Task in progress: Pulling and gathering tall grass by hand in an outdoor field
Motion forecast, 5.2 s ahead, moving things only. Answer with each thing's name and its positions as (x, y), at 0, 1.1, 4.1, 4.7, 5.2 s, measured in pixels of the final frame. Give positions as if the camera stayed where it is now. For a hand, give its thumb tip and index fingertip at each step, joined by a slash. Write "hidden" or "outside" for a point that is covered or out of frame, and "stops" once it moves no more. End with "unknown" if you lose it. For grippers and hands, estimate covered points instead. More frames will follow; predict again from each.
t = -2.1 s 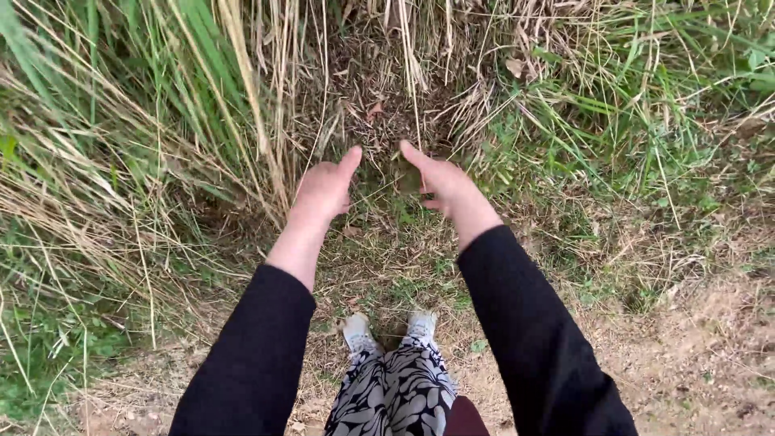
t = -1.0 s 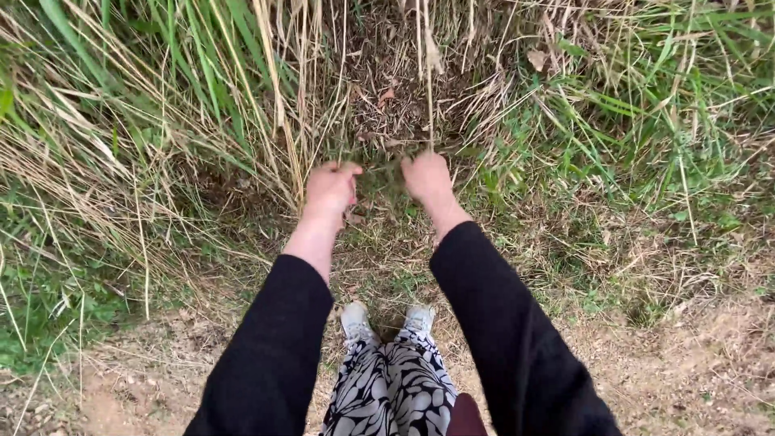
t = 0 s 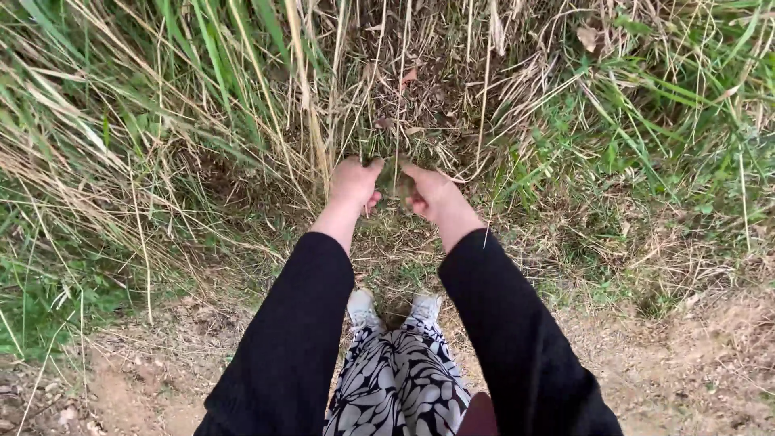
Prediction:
bunch of long dry and green stalks: hidden hidden outside (750, 304) hidden
left hand: (379, 161)/(361, 165) (382, 272)/(317, 235) (258, 324)/(265, 311) (241, 293)/(263, 273) unknown
right hand: (399, 160)/(400, 178) (385, 161)/(377, 187) (632, 158)/(596, 207) (752, 349)/(774, 286) unknown

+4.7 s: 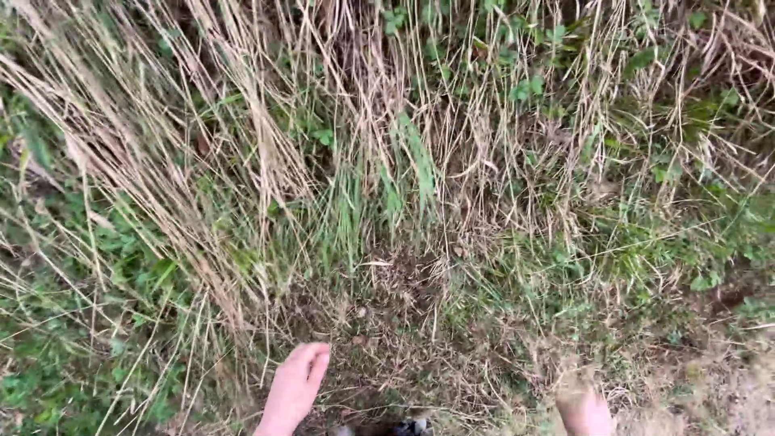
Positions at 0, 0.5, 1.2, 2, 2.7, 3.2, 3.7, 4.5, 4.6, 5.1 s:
bunch of long green grass blades: (375, 194) (386, 166) (359, 207) (365, 190) (365, 193) (365, 193) (351, 205) (379, 203) (381, 203) (370, 195)
left hand: (326, 354)/(330, 350) (385, 149)/(381, 145) (338, 347)/(342, 362) (341, 201)/(339, 201) (379, 240)/(371, 236) (347, 233)/(347, 232) (299, 233)/(304, 232) (317, 242)/(318, 241) (318, 242)/(318, 240) (323, 240)/(328, 240)
right hand: (577, 397)/(570, 357) (371, 82)/(378, 103) (452, 268)/(443, 276) (390, 170)/(393, 177) (489, 341)/(489, 337) (415, 227)/(413, 221) (360, 161)/(360, 161) (444, 288)/(443, 303) (454, 303)/(454, 316) (407, 152)/(403, 155)

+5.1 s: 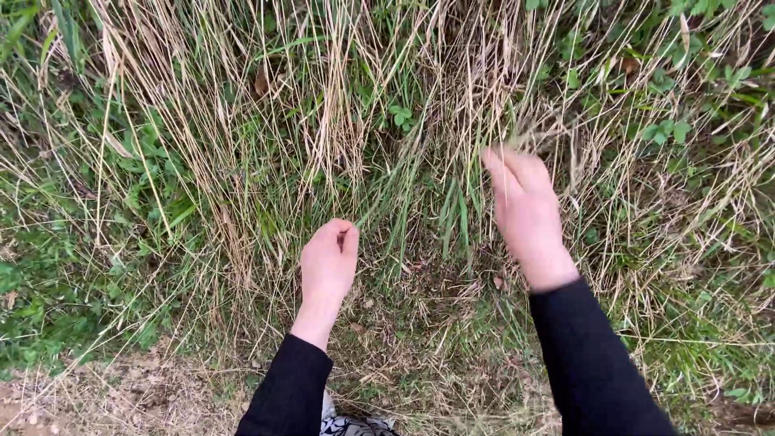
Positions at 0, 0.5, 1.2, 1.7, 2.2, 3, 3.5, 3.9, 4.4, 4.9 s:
bunch of long green grass blades: (424, 200) (384, 187) (432, 165) (473, 335) hidden hidden hidden hidden hidden hidden
left hand: (355, 232)/(359, 233) (360, 252)/(363, 253) (360, 276)/(363, 276) (345, 287)/(346, 284) (363, 289)/(364, 292) (354, 301)/(356, 299) (394, 261)/(397, 256) (402, 244)/(404, 237) (407, 184)/(403, 173) (399, 299)/(396, 299)
right hand: (487, 166)/(478, 166) (405, 138)/(399, 120) (494, 82)/(475, 106) (472, 380)/(478, 372) (424, 180)/(379, 170) (487, 185)/(473, 193) (454, 325)/(441, 309) (472, 181)/(480, 137) (467, 187)/(484, 149) (466, 187)/(482, 149)

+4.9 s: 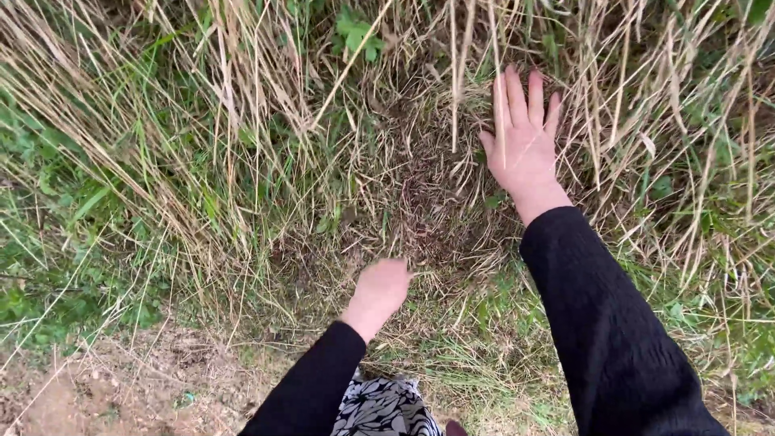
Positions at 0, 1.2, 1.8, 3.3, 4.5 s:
left hand: (402, 276)/(401, 274) (359, 214)/(360, 226) (280, 193)/(288, 167) (250, 212)/(242, 170) (250, 209)/(238, 165)
right hand: (480, 132)/(500, 75) (400, 188)/(388, 164) (350, 173)/(350, 172) (353, 246)/(346, 197) (421, 271)/(423, 268)

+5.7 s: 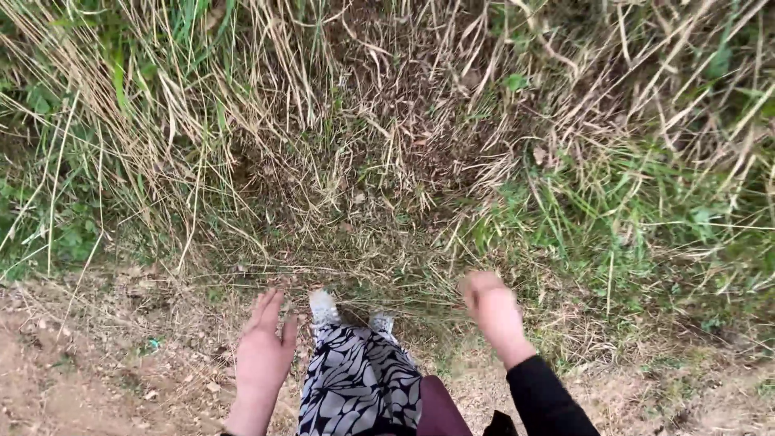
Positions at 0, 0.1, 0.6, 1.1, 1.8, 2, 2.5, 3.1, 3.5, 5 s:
tuft of green and dry grass: hidden hidden hidden hidden hidden hidden (493, 218) (499, 208) (499, 209) (533, 182)
left hand: (294, 318)/(282, 294) (310, 311)/(300, 286) (380, 274)/(381, 247) (351, 290)/(352, 264) (364, 279)/(365, 254) (356, 287)/(358, 261) (399, 260)/(400, 238) (477, 130)/(510, 92) (472, 136)/(510, 93) (473, 137)/(501, 105)
right hand: (472, 287)/(464, 287) (504, 221)/(502, 212) (495, 167)/(529, 159) (488, 204)/(492, 217) (550, 171)/(548, 196) (551, 170)/(541, 184) (541, 172)/(531, 187) (539, 168)/(526, 186) (540, 173)/(526, 186) (534, 172)/(498, 190)

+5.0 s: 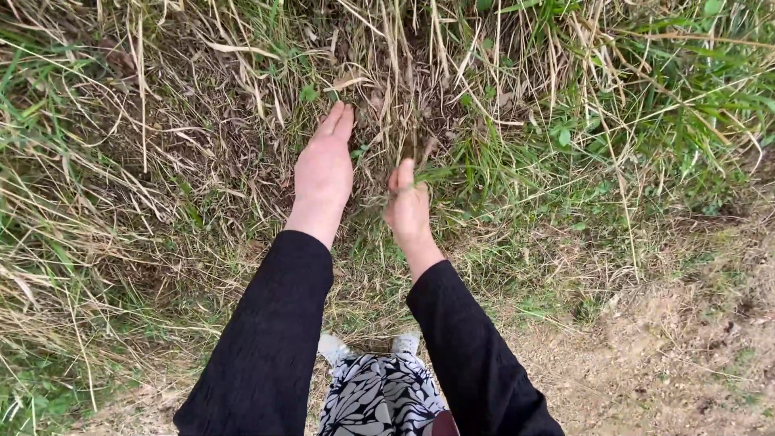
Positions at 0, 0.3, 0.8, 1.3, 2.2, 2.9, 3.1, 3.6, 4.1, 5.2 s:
tuft of green and dry grass: (418, 170) (419, 240) hidden hidden hidden hidden hidden hidden hidden hidden
handful of leafy grass stalks: (490, 151) (490, 151) (519, 132) (490, 167) hidden hidden hidden hidden hidden hidden
clump of dry grass: hidden hidden hidden hidden hidden (388, 212) (402, 223) (408, 236) (416, 245) hidden
left hand: (334, 157)/(349, 114) (339, 159)/(351, 116) (332, 164)/(349, 114) (331, 167)/(348, 116) (325, 166)/(355, 111) (367, 227)/(367, 210) (364, 228)/(364, 218) (385, 259)/(382, 255) (391, 270)/(392, 269) (395, 236)/(395, 250)
right hand: (414, 160)/(392, 191) (427, 274)/(424, 278) (474, 143)/(493, 143) (458, 190)/(452, 208) (370, 202)/(363, 223) (371, 191)/(382, 214) (372, 204)/(371, 221) (420, 277)/(427, 250) (408, 283)/(409, 283) (391, 308)/(396, 310)

